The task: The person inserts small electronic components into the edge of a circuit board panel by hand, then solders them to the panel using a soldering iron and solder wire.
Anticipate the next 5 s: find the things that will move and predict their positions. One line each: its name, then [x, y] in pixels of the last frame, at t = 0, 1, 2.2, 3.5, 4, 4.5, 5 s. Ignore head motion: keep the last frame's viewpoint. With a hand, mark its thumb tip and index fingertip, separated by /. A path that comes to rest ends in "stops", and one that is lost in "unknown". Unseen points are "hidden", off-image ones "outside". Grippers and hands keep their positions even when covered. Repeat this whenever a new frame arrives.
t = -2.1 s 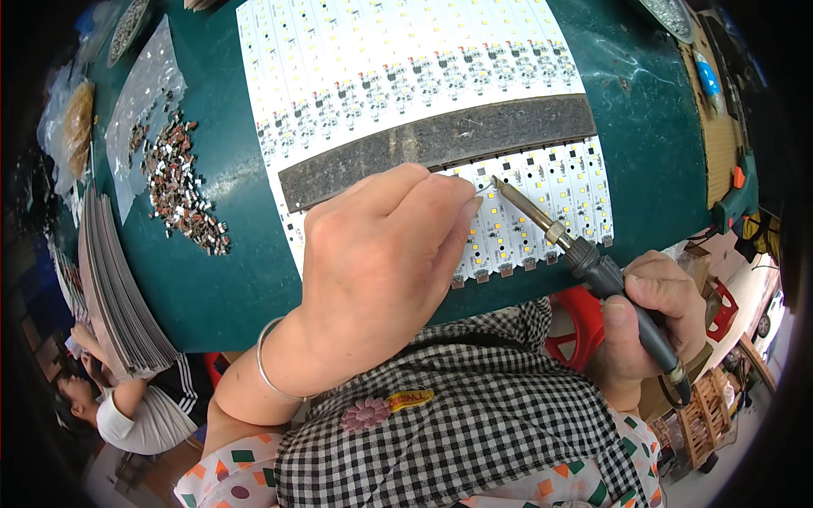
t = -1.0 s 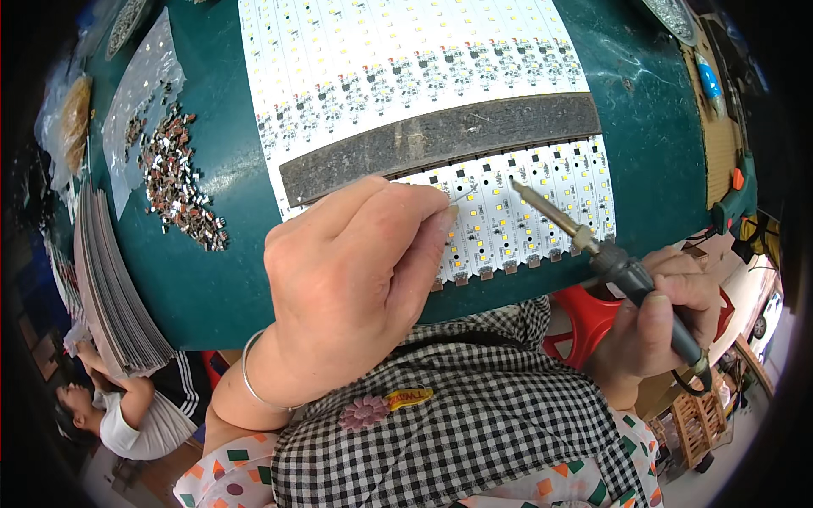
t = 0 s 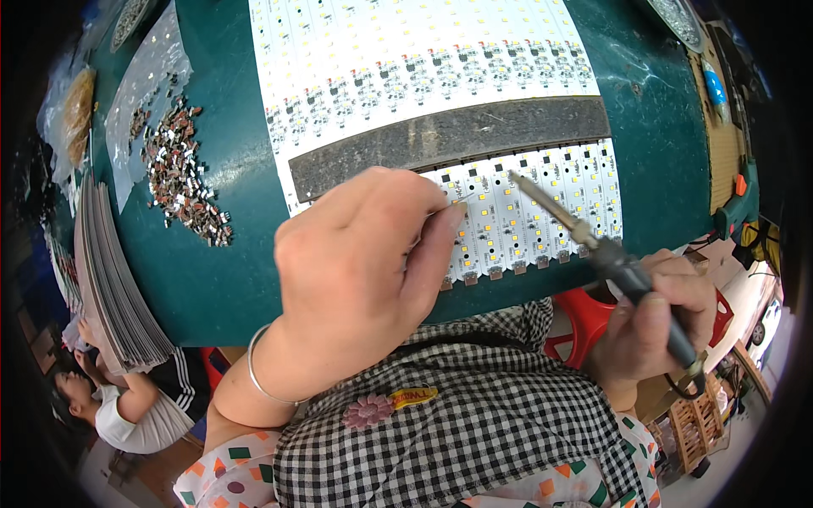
soldering iron with dark grey handle: [617, 267] [566, 276] [607, 256] [565, 264] [545, 276] [540, 285] [746, 128]
thin solder wire: [462, 199] [449, 198] [444, 194] [420, 204] [421, 201] [427, 198] [374, 210]
left hand: [435, 207]/[434, 204] [420, 212]/[427, 209] [416, 209]/[423, 205] [389, 222]/[393, 221] [395, 217]/[399, 217] [400, 214]/[405, 212] [354, 223]/[354, 224]
right hand: [631, 298]/[658, 283] [566, 309]/[611, 288] [644, 286]/[656, 261] [566, 293]/[607, 274] [543, 310]/[590, 291] [529, 322]/[579, 304] [733, 132]/[742, 126]

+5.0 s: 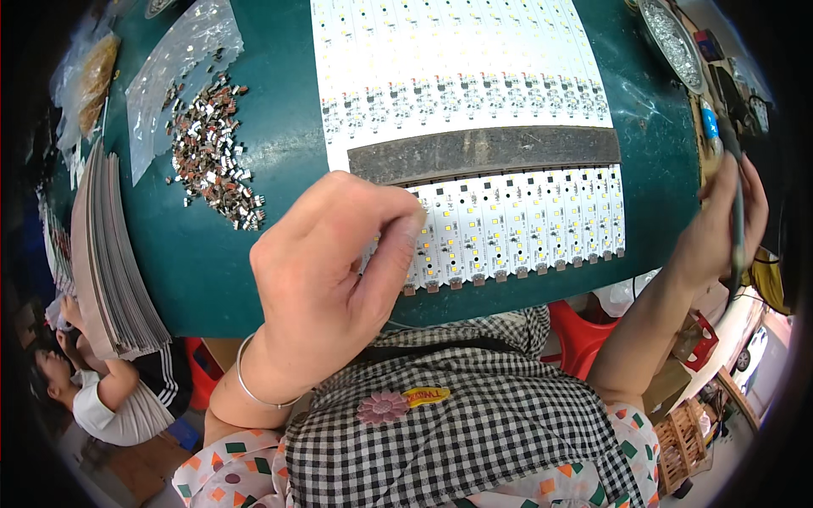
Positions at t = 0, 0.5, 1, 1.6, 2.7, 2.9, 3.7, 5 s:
soldering iron with dark grey handle: [734, 159] [611, 251] [583, 248] [595, 259] [713, 150] [722, 163] [552, 272] [558, 276]
thin solder wire: [424, 207] [459, 200] [462, 201] [459, 214] [431, 222] [426, 222] [440, 212] [442, 210]
left hand: [403, 217]/[406, 217] [432, 214]/[442, 206] [438, 213]/[444, 211] [437, 227]/[438, 220] [403, 237]/[399, 237] [405, 231]/[403, 233] [415, 228]/[413, 229] [418, 226]/[419, 220]
right hand: [723, 162]/[731, 157] [627, 277]/[647, 247] [598, 275]/[618, 249] [600, 289]/[631, 254] [708, 126]/[721, 123] [716, 184]/[730, 180] [544, 298]/[591, 286] [554, 305]/[600, 293]

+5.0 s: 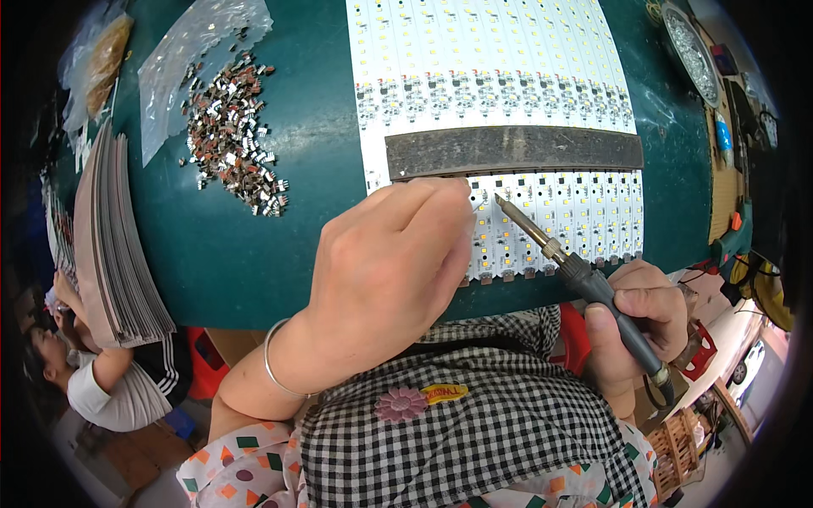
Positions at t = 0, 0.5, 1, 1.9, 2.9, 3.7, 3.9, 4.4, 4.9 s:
soldering iron with dark grey handle: [586, 279] [577, 277] [745, 160] [596, 239] [629, 278] [564, 273] [558, 275] [550, 284] [726, 158]
thin solder wire: [476, 207] [479, 199] [478, 200] [478, 202] [445, 230] [458, 200] [456, 201] [458, 200] [445, 218]
left hand: [450, 222]/[454, 215] [454, 212]/[461, 211] [456, 213]/[462, 207] [457, 213]/[464, 209] [410, 244]/[412, 238] [434, 220]/[438, 217] [434, 217]/[439, 216] [435, 217]/[443, 215] [417, 229]/[425, 227]
right hand: [580, 308]/[625, 299] [574, 303]/[619, 296] [733, 162]/[744, 169] [615, 261]/[632, 239] [627, 312]/[665, 282] [557, 299]/[605, 285] [548, 305]/[600, 291] [543, 316]/[595, 297] [714, 131]/[726, 137]

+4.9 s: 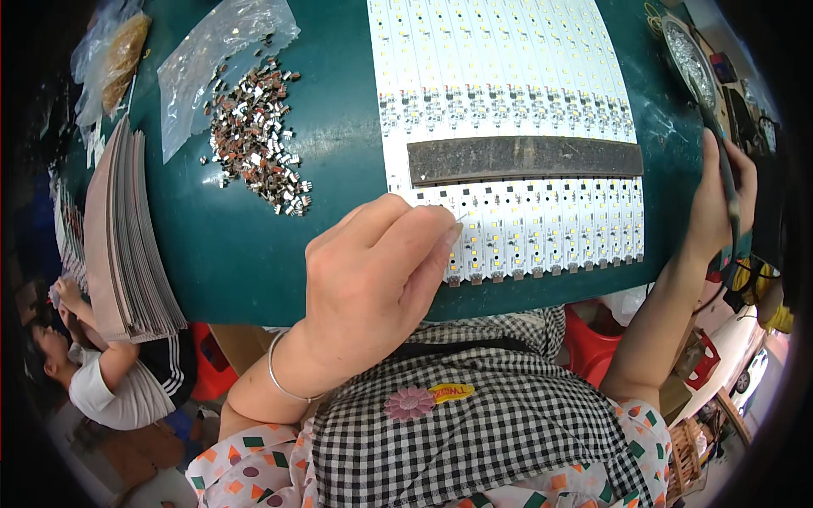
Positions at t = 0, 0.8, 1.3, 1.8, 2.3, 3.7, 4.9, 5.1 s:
soldering iron with dark grey handle: [725, 165] [568, 272] [595, 273] [548, 278] [542, 282] [560, 258] [555, 282] [538, 281]
thin solder wire: [460, 220] [471, 206] [438, 215] [446, 214] [451, 204] [453, 203] [428, 214] [427, 210]
left hand: [433, 231]/[441, 228] [445, 216]/[453, 212] [416, 226]/[414, 220] [425, 226]/[427, 220] [433, 220]/[435, 213] [437, 213]/[442, 210] [400, 231]/[407, 228] [402, 231]/[404, 227]
right hand: [714, 139]/[725, 145] [566, 303]/[610, 284] [579, 315]/[631, 282] [542, 307]/[587, 287] [533, 317]/[579, 299] [564, 290]/[600, 270] [548, 322]/[594, 295] [528, 323]/[577, 299]

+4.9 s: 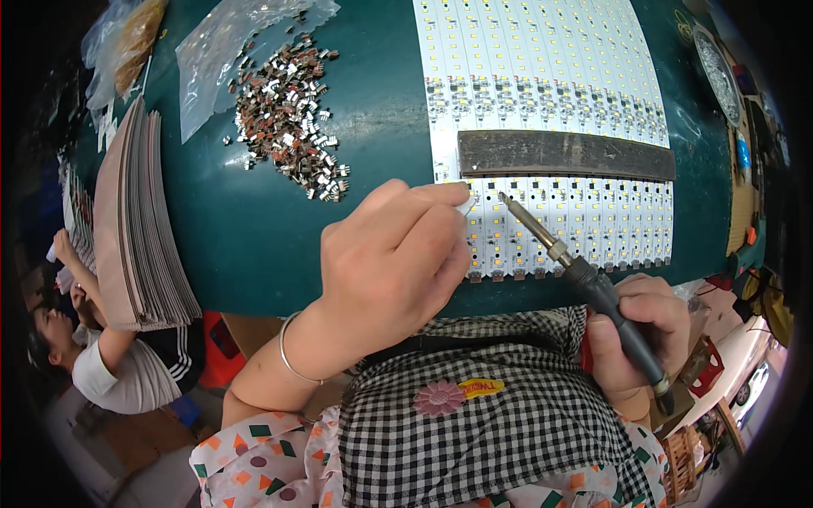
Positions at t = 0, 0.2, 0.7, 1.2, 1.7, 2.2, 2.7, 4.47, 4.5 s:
soldering iron with dark grey handle: [591, 284] [575, 283] [560, 286] [564, 281] [587, 289] [554, 278] [539, 280] [738, 178] [741, 184]
thin solder wire: [469, 210] [466, 205] [470, 199] [473, 202] [421, 205] [441, 206] [443, 200] hidden hidden
left hand: [437, 225]/[448, 223] [438, 225]/[444, 222] [444, 214]/[453, 213] [447, 213]/[455, 210] [415, 212]/[408, 212] [416, 218]/[419, 213] [423, 212]/[426, 210] [416, 222]/[414, 226] [416, 222]/[415, 226]
right hand: [581, 324]/[628, 299] [562, 324]/[613, 303] [542, 325]/[592, 306] [554, 323]/[603, 302] [577, 333]/[627, 306] [544, 320]/[593, 296] [528, 318]/[577, 297] [733, 165]/[743, 158] [736, 171]/[744, 163]

